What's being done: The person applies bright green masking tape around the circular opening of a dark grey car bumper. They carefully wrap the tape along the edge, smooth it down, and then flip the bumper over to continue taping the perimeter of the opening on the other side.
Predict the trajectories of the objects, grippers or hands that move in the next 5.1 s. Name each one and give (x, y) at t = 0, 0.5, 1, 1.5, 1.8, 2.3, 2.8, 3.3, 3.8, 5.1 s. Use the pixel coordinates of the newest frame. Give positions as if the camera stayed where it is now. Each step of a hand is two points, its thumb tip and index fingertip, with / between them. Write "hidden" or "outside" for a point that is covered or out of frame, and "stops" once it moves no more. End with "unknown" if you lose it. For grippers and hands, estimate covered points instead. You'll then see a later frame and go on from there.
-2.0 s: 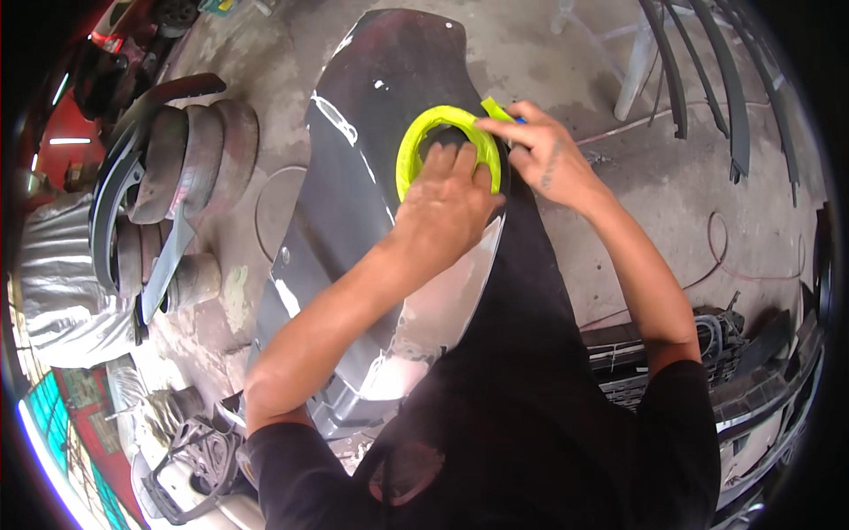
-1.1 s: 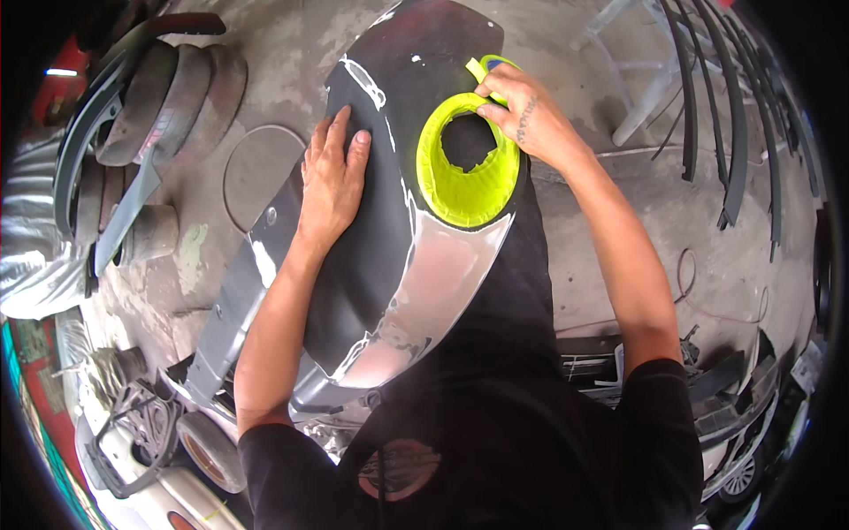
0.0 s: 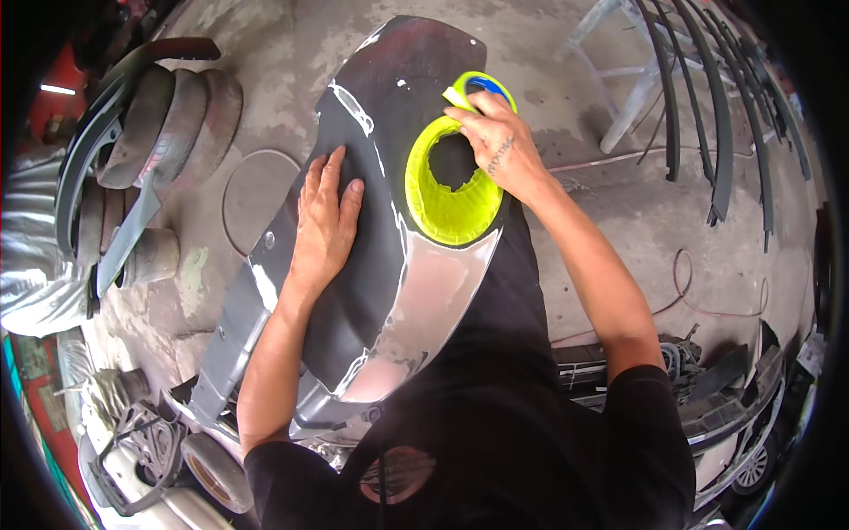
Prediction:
dark grey car bumper: (369, 258) (375, 264) (361, 279) (337, 277) (321, 267) (322, 188) (362, 124) (433, 129) (459, 131) (413, 196)
bright green masking tape roll: (484, 97) (522, 138) (536, 158) (547, 185) (527, 162) (394, 258) (463, 138) (532, 115) hidden hidden
left hand: (356, 184)/(335, 150) (348, 229)/(330, 190) (243, 329)/(219, 309) (226, 374)/(240, 367) (202, 387)/(211, 378) (179, 226)/(194, 214) (300, 58)/(312, 68) (416, 33)/(418, 39) (464, 27)/(462, 29) (222, 355)/(221, 354)
right hand: (465, 128)/(450, 108) (504, 158)/(507, 140) (534, 180)/(520, 163) (536, 176)/(533, 144) (518, 153)/(519, 122) (385, 261)/(383, 222) (466, 100)/(473, 95) (539, 83)/(528, 83) (572, 71)/(557, 66) (621, 43)/(613, 38)

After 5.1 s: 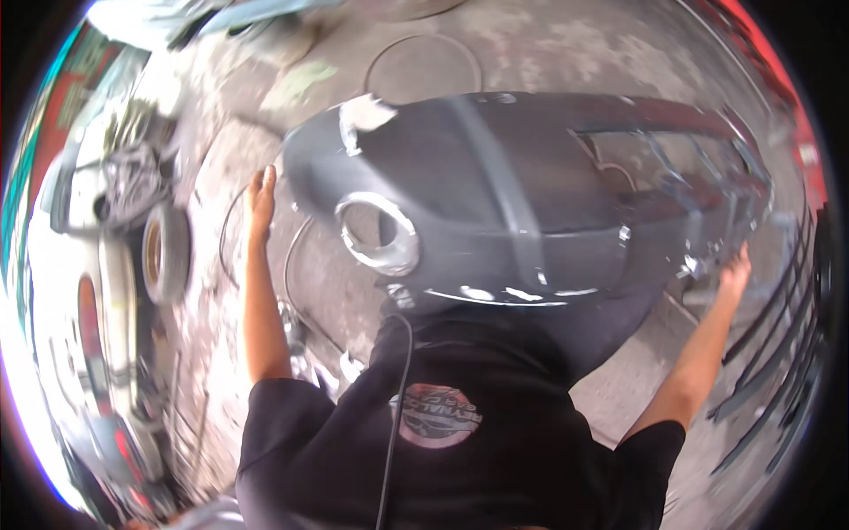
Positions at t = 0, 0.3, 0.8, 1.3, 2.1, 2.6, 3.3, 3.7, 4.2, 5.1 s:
dark grey car bumper: (544, 199) (510, 205) (543, 190) (549, 204) (490, 201) (429, 199) stops
bright green masking tape roll: hidden hidden (720, 225) (706, 222) (635, 207) (441, 193) (434, 210) (410, 193) (421, 205) (398, 185)
left hand: (271, 168)/(265, 167) (273, 228)/(294, 230) (274, 222)/(296, 203) (263, 214)/(284, 199) (321, 241)/(340, 238) (349, 248)/(347, 234) (425, 244)/(410, 201) (429, 247)/(403, 214) (437, 253)/(414, 224) (378, 220)/(363, 206)
right hand: (740, 245)/(738, 236) (721, 228)/(713, 225) (733, 210)/(733, 208) (722, 238)/(720, 235) (685, 259)/(683, 149) (498, 238)/(433, 153) (480, 217)/(427, 154) (455, 199)/(447, 172) (483, 190)/(472, 177) (435, 214)/(398, 188)

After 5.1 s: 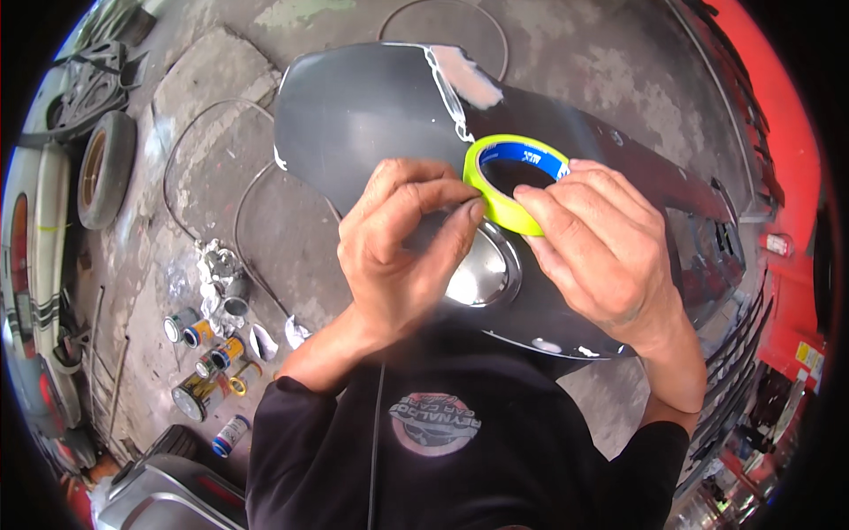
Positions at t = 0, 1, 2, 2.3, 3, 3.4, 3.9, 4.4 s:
bright green masking tape roll: (520, 183) (555, 233) (553, 197) (548, 198) (548, 203) (555, 210) (574, 258) (576, 234)
left hand: (471, 211)/(464, 188) (388, 218)/(383, 215) (390, 212)/(389, 206) (390, 212)/(389, 204) (386, 209)/(379, 209) (383, 219)/(398, 194) (370, 234)/(392, 196) (366, 232)/(388, 196)
right hand: (543, 230)/(532, 192) (588, 233)/(547, 193) (590, 196)/(547, 163) (591, 197)/(553, 168) (591, 201)/(561, 186) (599, 205)/(573, 183) (602, 267)/(568, 233) (600, 259)/(559, 221)

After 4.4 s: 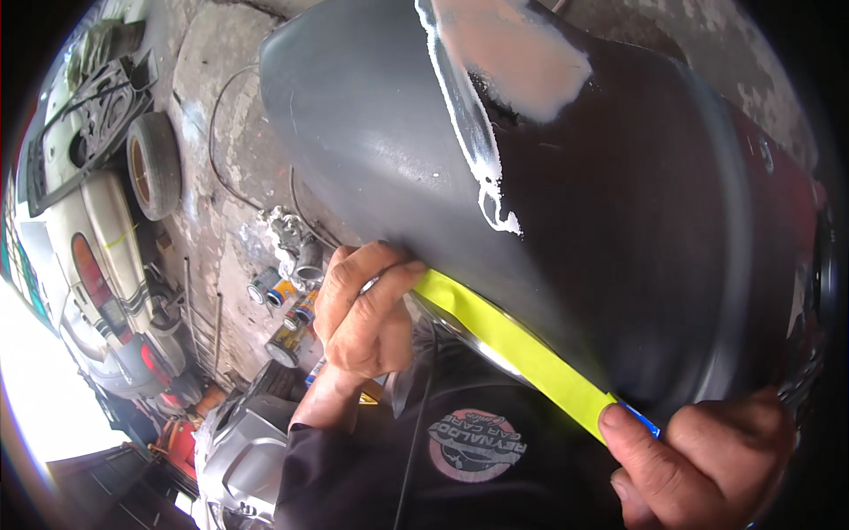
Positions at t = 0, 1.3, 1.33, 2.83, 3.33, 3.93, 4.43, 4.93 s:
dark grey car bumper: (570, 199) (617, 242) (617, 243) (652, 313) (652, 324) (661, 349) (659, 349) (667, 360)
bright green masking tape roll: (630, 421) (610, 443) (608, 438) (583, 433) (557, 417) (540, 410) (536, 401) (508, 382)
left hand: (392, 290)/(407, 258) (426, 317)/(441, 278) (425, 316)/(441, 277) (470, 325)/(521, 302) (466, 300)/(506, 272) (496, 342)/(526, 315) (506, 318)/(552, 301) (509, 311)/(549, 288)
right hand: (640, 456)/(609, 415) (630, 444)/(619, 408) (628, 443)/(616, 407) (592, 426)/(594, 405) (559, 408)/(561, 389) (543, 396)/(544, 382) (549, 383)/(542, 351) (528, 367)/(522, 345)

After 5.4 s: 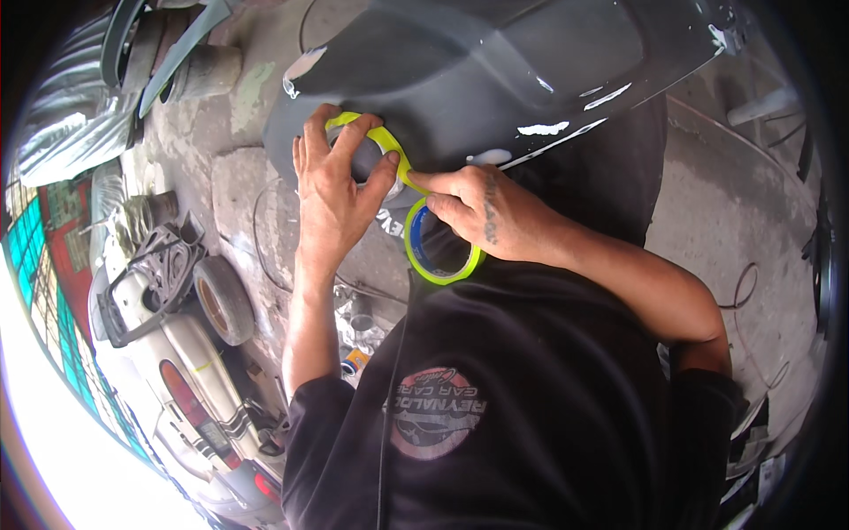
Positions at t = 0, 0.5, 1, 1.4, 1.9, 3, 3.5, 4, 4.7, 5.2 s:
dark grey car bumper: (504, 73) (502, 79) (441, 87) (441, 87) (422, 80) (422, 36) (405, 38) (411, 36) (400, 30) (395, 38)
bright green masking tape roll: (444, 240) (425, 240) (425, 239) (434, 234) (416, 229) (386, 224) (389, 221) (372, 221) (357, 208) (343, 205)
left hand: (389, 159)/(375, 122) (400, 165)/(375, 115) (416, 242)/(395, 222) (458, 267)/(450, 249) (445, 265)/(430, 255) (413, 250)/(403, 243) (416, 238)/(407, 236) (389, 221)/(389, 231) (370, 193)/(376, 214) (360, 188)/(364, 204)
right hand: (435, 206)/(423, 192) (432, 218)/(426, 212) (452, 224)/(418, 191) (511, 197)/(457, 178) (511, 117)/(444, 116) (460, 93)/(370, 80) (381, 117)/(343, 117) (388, 118)/(365, 110) (388, 114)/(367, 105) (391, 122)/(372, 104)

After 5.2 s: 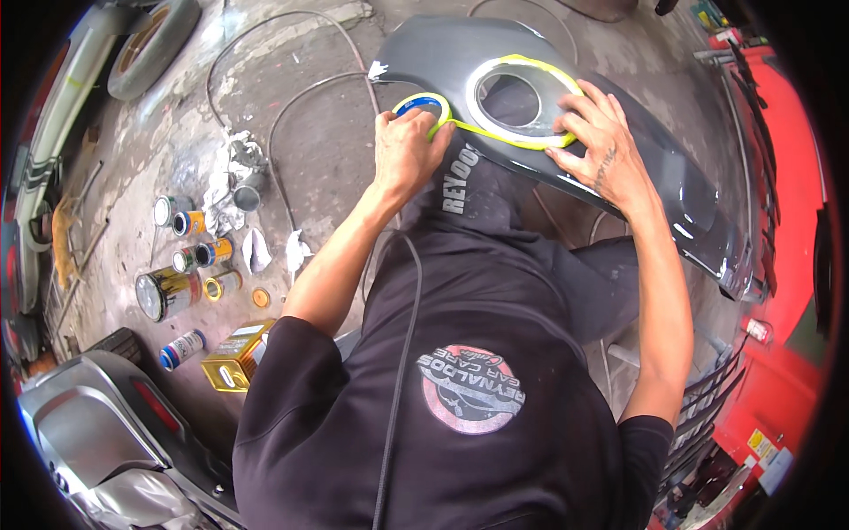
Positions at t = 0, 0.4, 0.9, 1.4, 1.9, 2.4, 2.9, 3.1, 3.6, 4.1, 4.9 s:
dark grey car bumper: (617, 139) (610, 126) (593, 113) (536, 93) stops
bright green masking tape roll: (421, 115) (425, 103) (434, 85) (437, 87) (445, 90) (456, 69) (485, 35) (503, 28) (542, 35) (582, 58) (589, 77)
left hand: (452, 128)/(431, 136) (457, 117)/(438, 124) (459, 106)/(446, 106) (456, 114)/(449, 108) (463, 117)/(450, 101) (489, 149)/(478, 126) (486, 150)/(475, 118) (487, 150)/(475, 119) (487, 147)/(474, 120) (486, 145)/(469, 115) (500, 79)/(502, 65)
right hand: (554, 149)/(564, 130) (558, 152)/(569, 133) (569, 157)/(573, 134) (511, 60)/(503, 38) (438, 74)/(430, 66) (450, 46)/(446, 42) (474, 19)/(473, 22) (487, 14)/(486, 15) (522, 20)/(522, 21) (560, 43)/(554, 48) (565, 61)/(560, 65)

